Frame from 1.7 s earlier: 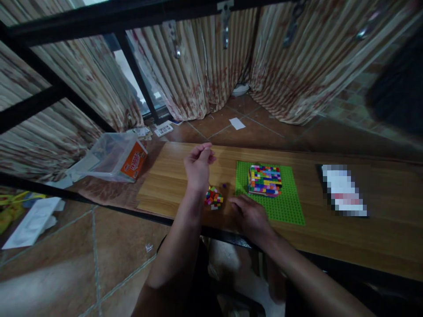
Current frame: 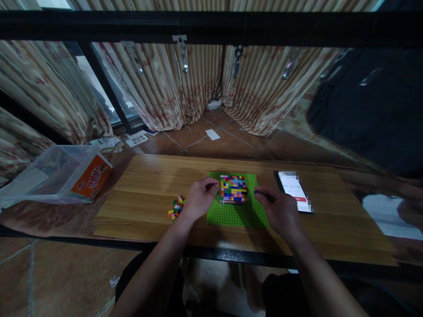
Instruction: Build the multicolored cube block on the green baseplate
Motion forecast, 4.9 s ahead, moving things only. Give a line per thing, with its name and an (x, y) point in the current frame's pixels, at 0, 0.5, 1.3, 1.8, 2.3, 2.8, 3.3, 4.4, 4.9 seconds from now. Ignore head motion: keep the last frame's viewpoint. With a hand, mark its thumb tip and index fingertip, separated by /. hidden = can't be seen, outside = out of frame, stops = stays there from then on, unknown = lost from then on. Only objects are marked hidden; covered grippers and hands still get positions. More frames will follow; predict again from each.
small purple brick: (255, 191) (248, 197) (244, 199) stops
right hand: (258, 193)/(254, 190) (251, 197)/(246, 188) (248, 197)/(246, 186) (249, 196)/(248, 188) (248, 195)/(248, 188) (246, 196)/(247, 189) stops

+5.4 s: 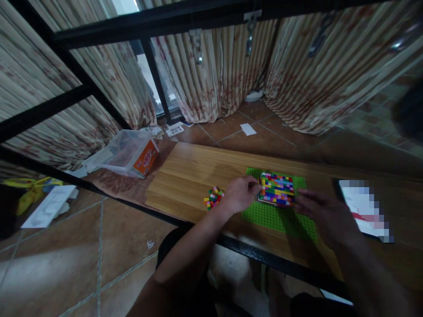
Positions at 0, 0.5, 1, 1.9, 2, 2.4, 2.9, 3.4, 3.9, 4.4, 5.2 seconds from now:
small orange brick: hidden hidden hidden hidden hidden (274, 190) (278, 189) (277, 189) (299, 200) (290, 199) (288, 198)
left hand: (258, 185)/(259, 187) (232, 162)/(234, 164) (230, 165)/(234, 168) (235, 169)/(238, 170) (237, 170)/(241, 170) (274, 193)/(275, 190) (276, 193)/(279, 193) (272, 193)/(275, 192) (262, 186)/(264, 187) stops
right hand: (295, 196)/(297, 192) (236, 214)/(229, 204) (228, 211)/(226, 197) (234, 208)/(226, 206) (236, 205)/(228, 202) (280, 191)/(274, 186) (282, 192)/(273, 186) (283, 192)/(273, 189) (303, 203)/(296, 201) (295, 203)/(290, 202) (288, 201)/(291, 201)

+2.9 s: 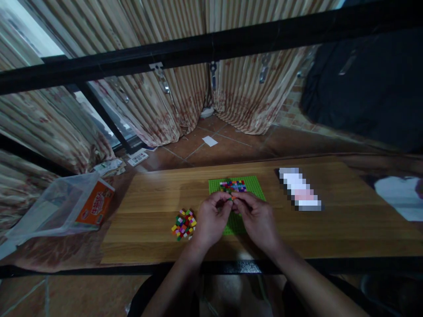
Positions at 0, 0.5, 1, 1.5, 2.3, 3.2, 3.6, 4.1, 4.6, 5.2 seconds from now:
small orange brick: (233, 198) (232, 198) (254, 200) (247, 202) (246, 201) (245, 200) (247, 200) hidden hidden hidden
small green brick: hidden hidden hidden hidden hidden hidden (227, 195) (233, 199) stops
left hand: (232, 202)/(235, 201) (229, 202)/(233, 201) (221, 198)/(223, 198) (223, 199)/(225, 198) (222, 199)/(225, 198) (223, 200)/(225, 199) (227, 201)/(229, 197) (233, 203)/(236, 197) (235, 203)/(236, 201) (237, 205)/(238, 204)
right hand: (235, 200)/(229, 196) (236, 200)/(228, 199) (258, 202)/(253, 202) (252, 204)/(249, 204) (246, 205)/(249, 203) (243, 204)/(247, 202) (254, 190)/(257, 191) (236, 202)/(233, 200) stops

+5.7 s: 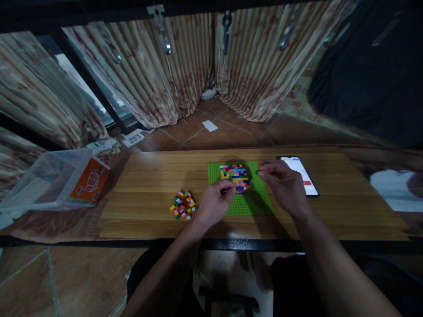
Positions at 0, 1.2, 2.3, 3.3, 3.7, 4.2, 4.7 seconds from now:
small green brick: (257, 173) (244, 185) hidden hidden hidden hidden hidden
left hand: (236, 191)/(239, 190) (243, 203)/(248, 189) (245, 204)/(248, 189) (245, 204)/(249, 188) (232, 189)/(237, 184) (200, 166)/(203, 164) (220, 178)/(221, 176)
right hand: (259, 173)/(259, 172) (248, 185)/(244, 186) (247, 186)/(243, 184) (243, 184)/(245, 182) (250, 181)/(250, 181) (200, 212)/(195, 210) (218, 198)/(216, 197)

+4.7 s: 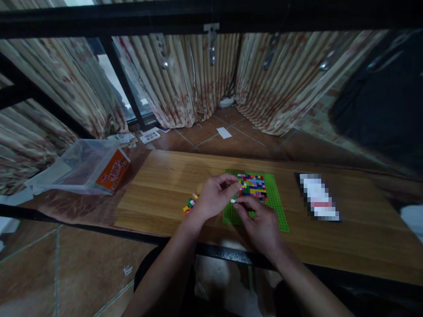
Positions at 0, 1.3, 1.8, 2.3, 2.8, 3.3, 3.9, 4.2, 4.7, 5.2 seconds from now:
small pink brick: (240, 186) (254, 191) (266, 193) (259, 194) (260, 194) (260, 194) (260, 194) (262, 198) (261, 194) (260, 194)
left hand: (242, 185)/(242, 184) (257, 193)/(253, 195) (248, 201)/(251, 200) (253, 214)/(263, 204) stops
right hand: (236, 205)/(234, 203) (256, 194)/(251, 196) (269, 193)/(265, 192) (261, 198)/(259, 198) (267, 196)/(264, 194) (264, 195)/(262, 193) (263, 195)/(261, 192) (272, 192)/(269, 190) (265, 195)/(266, 192) (260, 193)/(264, 191)

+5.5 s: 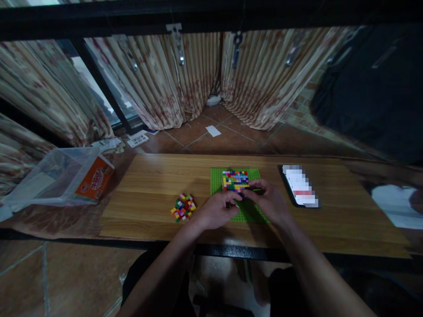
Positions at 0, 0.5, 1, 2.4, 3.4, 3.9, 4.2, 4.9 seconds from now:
small white brick: hidden (233, 194) hidden (238, 194) (249, 185) (239, 194) stops
left hand: (238, 209)/(244, 203) (237, 194)/(236, 194) (241, 193)/(235, 196) (241, 195)/(238, 198) (232, 189)/(233, 192) (235, 200)/(241, 198) (240, 205)/(246, 199) (241, 205)/(247, 199)
right hand: (244, 189)/(248, 186) (249, 187)/(246, 188) (239, 198)/(234, 195) (238, 197)/(239, 193) (252, 187)/(250, 185) (243, 194)/(242, 194) (243, 193)/(243, 192) (244, 191)/(244, 190)

